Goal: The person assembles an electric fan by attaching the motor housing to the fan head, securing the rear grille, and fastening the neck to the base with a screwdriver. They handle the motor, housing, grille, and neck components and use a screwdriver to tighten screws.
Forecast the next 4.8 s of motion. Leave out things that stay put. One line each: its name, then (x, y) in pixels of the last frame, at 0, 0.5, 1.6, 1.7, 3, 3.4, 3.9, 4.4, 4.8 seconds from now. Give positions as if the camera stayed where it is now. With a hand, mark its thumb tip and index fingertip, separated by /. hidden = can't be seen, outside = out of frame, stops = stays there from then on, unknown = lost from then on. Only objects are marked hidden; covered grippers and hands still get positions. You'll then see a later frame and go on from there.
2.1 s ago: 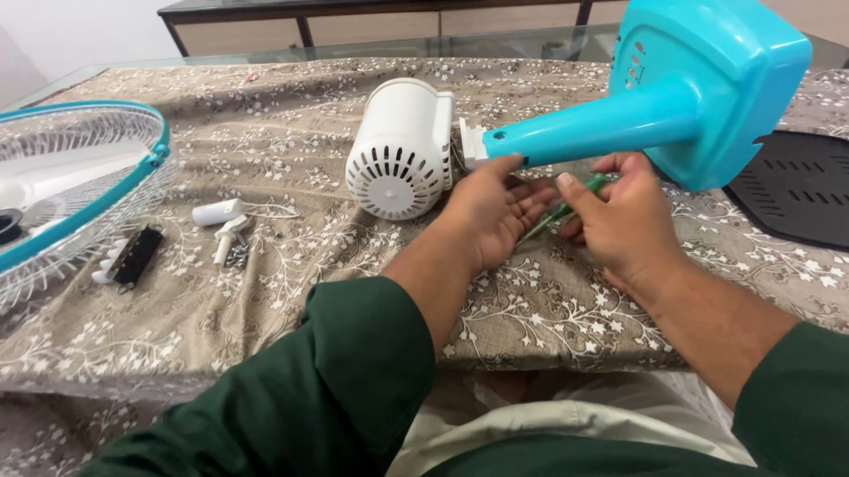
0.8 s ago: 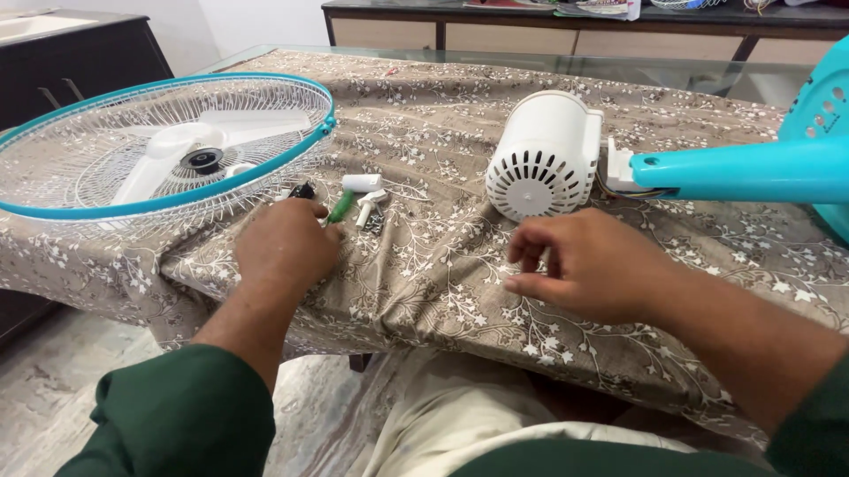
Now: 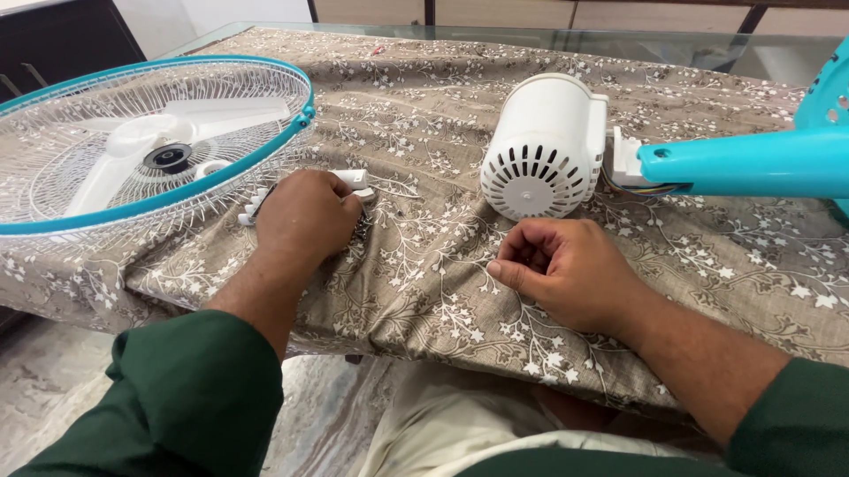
green-handled screwdriver: hidden hidden (339, 224) (339, 224) (310, 223) (297, 214) (417, 248) (406, 234) (302, 216)
white wing knob with bolt: (362, 193) (355, 183) (605, 239) (600, 250) (339, 237) stops
left hand: (354, 202)/(347, 200) (352, 191)/(344, 186) (603, 255)/(602, 238) (610, 278)/(606, 247) (309, 250)/(296, 234) (289, 242)/(285, 243) (389, 261)/(393, 259) (361, 265)/(369, 254) (284, 250)/(281, 244)
right hand: (496, 271)/(508, 272) (497, 269)/(508, 270) (631, 229)/(613, 239) (635, 241)/(618, 251) (446, 288)/(446, 262) (445, 260)/(447, 230) (449, 247)/(441, 231) (464, 237)/(451, 212) (452, 253)/(446, 239)

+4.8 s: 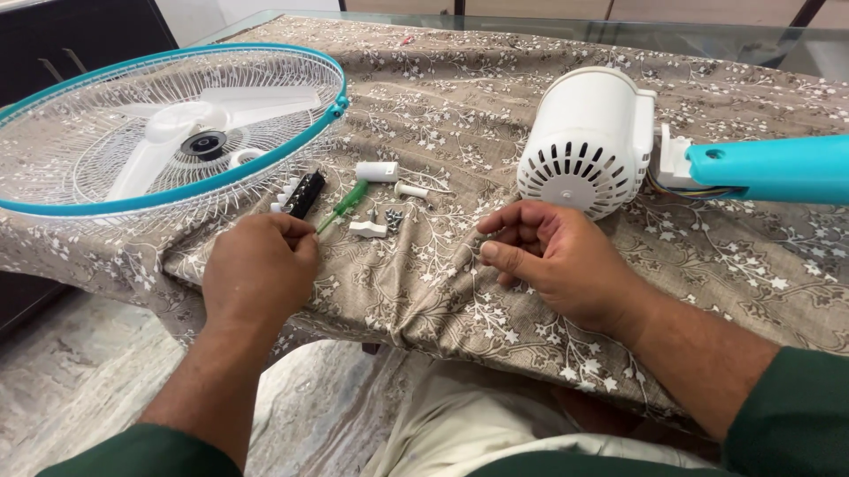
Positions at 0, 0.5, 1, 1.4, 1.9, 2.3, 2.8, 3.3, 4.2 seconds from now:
green-handled screwdriver: (340, 209) (360, 203) stops
white wing knob with bolt: (367, 228) (367, 229) (405, 217) (567, 237) (824, 269) outside outside outside outside
teal fan stand with white motor housing: (796, 168) (796, 168) (796, 168) (796, 168) (796, 168) (810, 165) (828, 158) (842, 160) (845, 186)
left hand: (313, 241)/(309, 235) (364, 238)/(353, 210) (406, 228)/(400, 215) (574, 258)/(560, 230) (556, 76)/(511, 111) (639, 62)/(587, 131) (645, 74)/(615, 107) (680, 109)/(610, 19) (620, 88)/(573, 37)
right hand: (486, 252)/(479, 237) (484, 255)/(478, 243) (492, 245)/(487, 227) (590, 224)/(569, 221) outside/(831, 229) outside outside outside outside

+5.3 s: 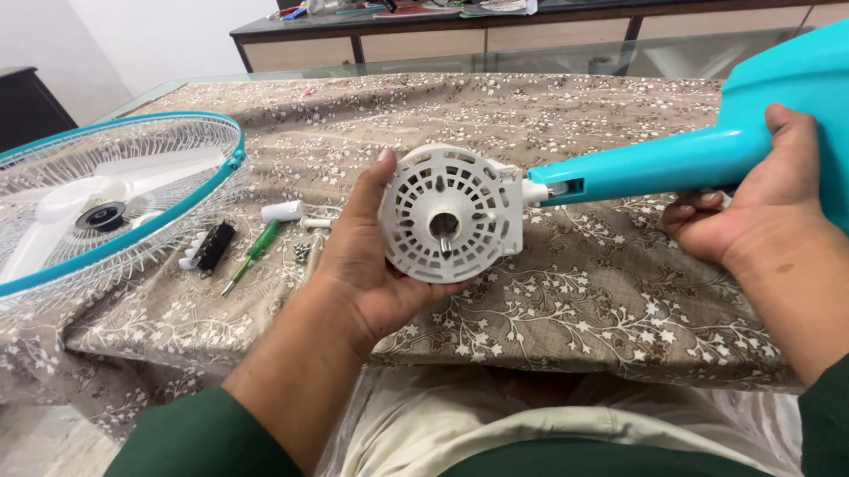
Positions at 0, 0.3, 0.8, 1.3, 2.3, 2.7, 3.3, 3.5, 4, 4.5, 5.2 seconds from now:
white wing knob with bolt: (724, 200) (715, 178) (688, 166) (693, 158) (693, 168) (655, 201) (562, 227) (558, 210) (579, 199) (597, 200) (617, 135)
teal fan stand with white motor housing: (657, 164) (650, 144) (638, 127) (627, 124) (641, 123) (650, 123) (650, 123) (650, 123) (650, 123) (650, 123) (646, 110)
left hand: (382, 146)/(447, 176) (400, 151)/(451, 174) (416, 114)/(463, 145) (413, 143)/(430, 175) (484, 179)/(412, 130) (487, 148)/(439, 100) (554, 220)/(548, 214) (549, 213)/(541, 208) (560, 203)/(553, 201) (537, 117)/(532, 54) (533, 169)/(526, 129)
right hand: (775, 109)/(729, 155) (759, 98)/(715, 138) (757, 90)/(693, 125) (774, 102)/(693, 131) (757, 92)/(684, 120) (729, 119)/(622, 168) (595, 165)/(546, 192) (570, 212)/(556, 210) (595, 204)/(583, 203) (602, 214)/(600, 202) (617, 147)/(624, 132)

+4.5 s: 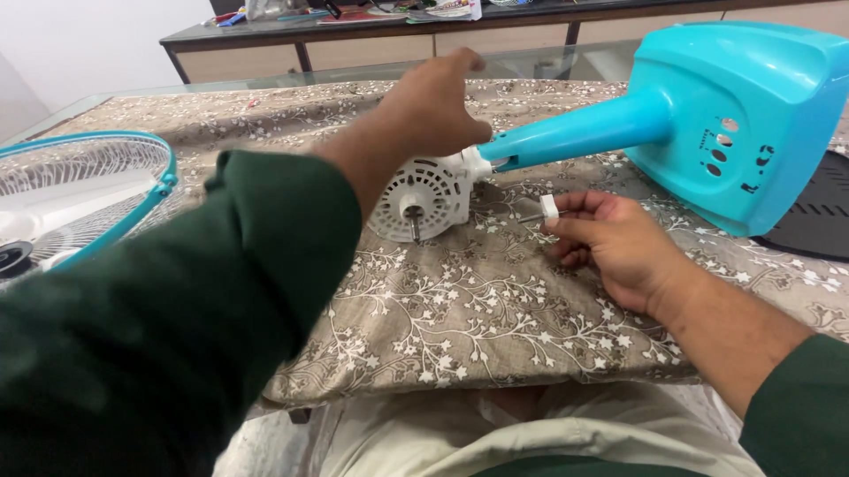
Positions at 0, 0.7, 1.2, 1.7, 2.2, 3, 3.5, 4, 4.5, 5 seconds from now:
white wing knob with bolt: (548, 211) (561, 148) (511, 101) (503, 111) (500, 119) (500, 121) (501, 125) (507, 118) (507, 117) (506, 125)
teal fan stand with white motor housing: (594, 129) (584, 124) (532, 138) (623, 104) (526, 144) (530, 145) (621, 107) (621, 105) (620, 107) (610, 109)
left hand: (485, 133)/(477, 73) (486, 183)/(477, 145) (487, 180)/(478, 143) (488, 179)/(476, 153) (488, 180)/(476, 144) (491, 182)/(478, 143) (490, 184)/(477, 142) (488, 183)/(476, 148) stops
right hand: (553, 223)/(551, 212) (562, 160)/(568, 145) (519, 109)/(520, 92) (508, 121)/(508, 103) (509, 126)/(514, 112) (512, 123)/(507, 111) (508, 135)/(502, 125) (520, 131)/(508, 109) (499, 135)/(533, 125) (508, 143)/(492, 130)

